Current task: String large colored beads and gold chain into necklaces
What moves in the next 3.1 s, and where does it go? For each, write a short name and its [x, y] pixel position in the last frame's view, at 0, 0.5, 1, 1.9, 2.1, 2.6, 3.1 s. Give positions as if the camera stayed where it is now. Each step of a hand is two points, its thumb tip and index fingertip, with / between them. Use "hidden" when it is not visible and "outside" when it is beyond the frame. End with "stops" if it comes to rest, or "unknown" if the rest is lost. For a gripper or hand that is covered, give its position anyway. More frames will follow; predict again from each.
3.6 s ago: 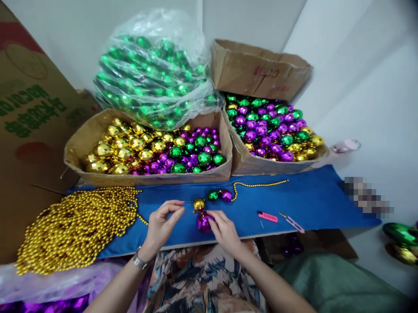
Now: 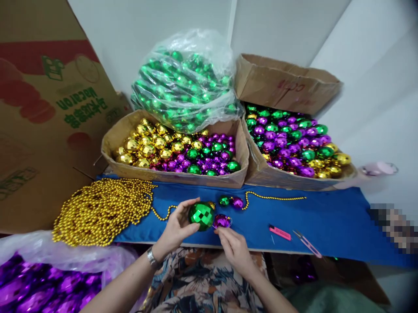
large green faceted bead: [202, 216] [201, 219] [208, 224] [204, 223] [200, 223] [200, 223] [203, 228]
small gold spacer bead: hidden hidden hidden hidden [177, 202] [185, 208] [188, 208]
left hand: [198, 226]/[195, 201] [199, 225]/[197, 204] [172, 209]/[174, 203] [164, 190]/[165, 189] [173, 200]/[175, 198] [184, 208]/[185, 206] [189, 216]/[188, 217]
right hand: [222, 235]/[213, 234] [220, 237]/[213, 236] [221, 237]/[216, 240] [217, 236]/[212, 240] [215, 236]/[209, 238] [215, 236]/[210, 238] [218, 235]/[213, 224]

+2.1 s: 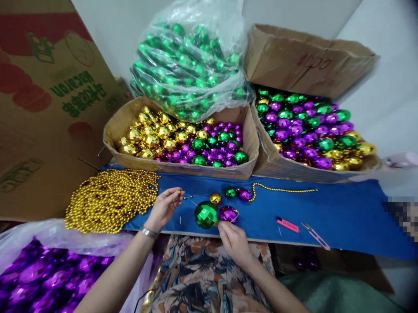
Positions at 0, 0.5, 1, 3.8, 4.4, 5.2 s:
large green faceted bead: [206, 215] [206, 215] [209, 219] [192, 195] stops
large gold faceted bead: hidden hidden hidden hidden [175, 138] [183, 181]
long beading needle with thread: [217, 221] [218, 222] [219, 219] [284, 176] [221, 187] [211, 206]
small gold spacer bead: [182, 193] [191, 200] [194, 200] [188, 205] [188, 205] hidden
left hand: [179, 191]/[180, 190] [190, 200]/[191, 198] [195, 208]/[195, 209] [153, 155]/[154, 149] [179, 148]/[178, 136] [172, 176]/[183, 172]
right hand: [222, 228]/[216, 230] [222, 228]/[217, 230] [224, 226]/[219, 216] [271, 194]/[263, 191] [233, 203]/[224, 201] [227, 222]/[218, 217]

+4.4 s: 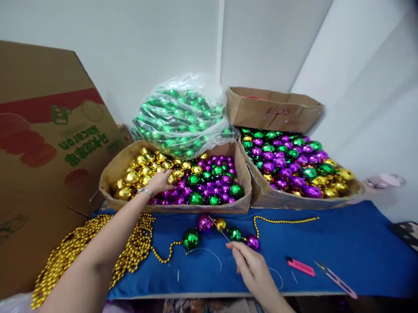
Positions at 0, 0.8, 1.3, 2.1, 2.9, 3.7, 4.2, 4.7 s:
large gold faceted bead: [172, 178] [180, 228] [182, 234] [189, 247] [202, 259] [200, 257] [200, 259] [205, 265]
long beading needle with thread: [221, 231] [212, 256] [217, 252] [221, 252] [223, 264] [219, 266] [219, 268] [220, 273]
left hand: [176, 188]/[175, 175] [170, 223]/[180, 217] [181, 238]/[178, 218] [195, 264]/[189, 229] [204, 280]/[193, 229] [200, 275]/[196, 238] [196, 264]/[195, 237] [202, 277]/[200, 242]
right hand: [236, 251]/[226, 248] [232, 277]/[222, 271] [240, 272]/[231, 264] [248, 264]/[239, 258] [235, 271]/[227, 266] [230, 275]/[221, 268] [232, 276]/[222, 270] [227, 277]/[219, 275]

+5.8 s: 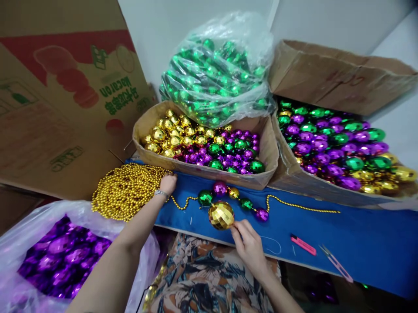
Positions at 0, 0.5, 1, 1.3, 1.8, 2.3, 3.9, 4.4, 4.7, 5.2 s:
large gold faceted bead: [221, 216] [213, 222] [214, 224] [214, 224] [224, 224] [233, 227] [216, 218] [201, 212] stops
long beading needle with thread: [231, 225] [228, 229] [225, 231] [225, 231] [225, 218] [227, 218] hidden hidden outside [335, 191]
small gold spacer bead: hidden hidden [195, 202] [196, 202] hidden hidden [224, 224] stops
left hand: [179, 179]/[178, 177] [183, 190]/[186, 187] [194, 205]/[195, 202] [194, 205]/[195, 203] [213, 219]/[214, 219] [223, 225]/[227, 212] [217, 226]/[222, 215] [207, 221]/[213, 209] [229, 244]/[233, 231] [246, 211]/[248, 206]
right hand: [235, 228]/[230, 228] [230, 233]/[227, 231] [228, 236]/[224, 236] [230, 235]/[224, 234] [237, 228]/[231, 221] [237, 225]/[229, 226] unknown

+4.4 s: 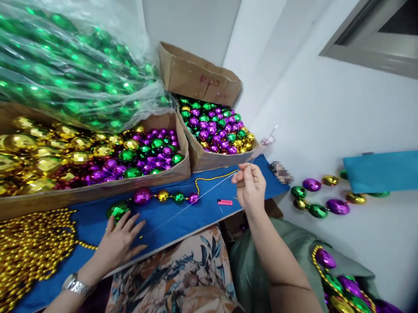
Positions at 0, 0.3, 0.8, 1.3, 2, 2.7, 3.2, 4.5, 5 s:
large gold faceted bead: [124, 237] [112, 241] stops
large green faceted bead: hidden hidden hidden [126, 174] [126, 174] [135, 162] [120, 198] [139, 218] [150, 225]
long beading needle with thread: hidden [237, 158] [206, 163] [199, 161] [208, 156] [173, 184] [156, 214] [164, 226] [169, 227]
left hand: [141, 240]/[145, 222] [166, 246]/[168, 231] [169, 207]/[173, 201] [191, 212]/[196, 214] unknown
right hand: [246, 166]/[240, 167] [225, 180]/[220, 179] [202, 190]/[194, 192] [197, 187]/[190, 188] [201, 179]/[196, 178] [182, 201]/[174, 200] [175, 227]/[166, 226] [173, 229]/[167, 230] [172, 229]/[168, 235]

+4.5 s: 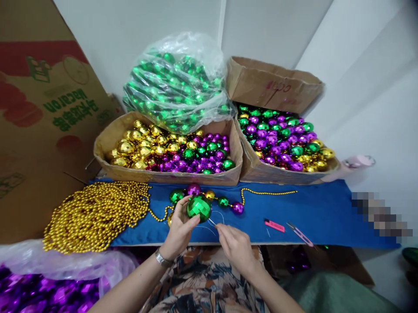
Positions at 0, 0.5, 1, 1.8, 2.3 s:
large green faceted bead: [199, 209] [205, 217] [206, 217] [202, 219] [204, 220]
left hand: [199, 214]/[191, 197] [196, 221]/[193, 202] [155, 194]/[153, 198] [182, 202]/[183, 199] [184, 206]/[185, 201]
right hand: [221, 230]/[215, 228] [220, 230]/[216, 234] [221, 230]/[215, 233] [218, 232]/[214, 237] [220, 231]/[216, 234]

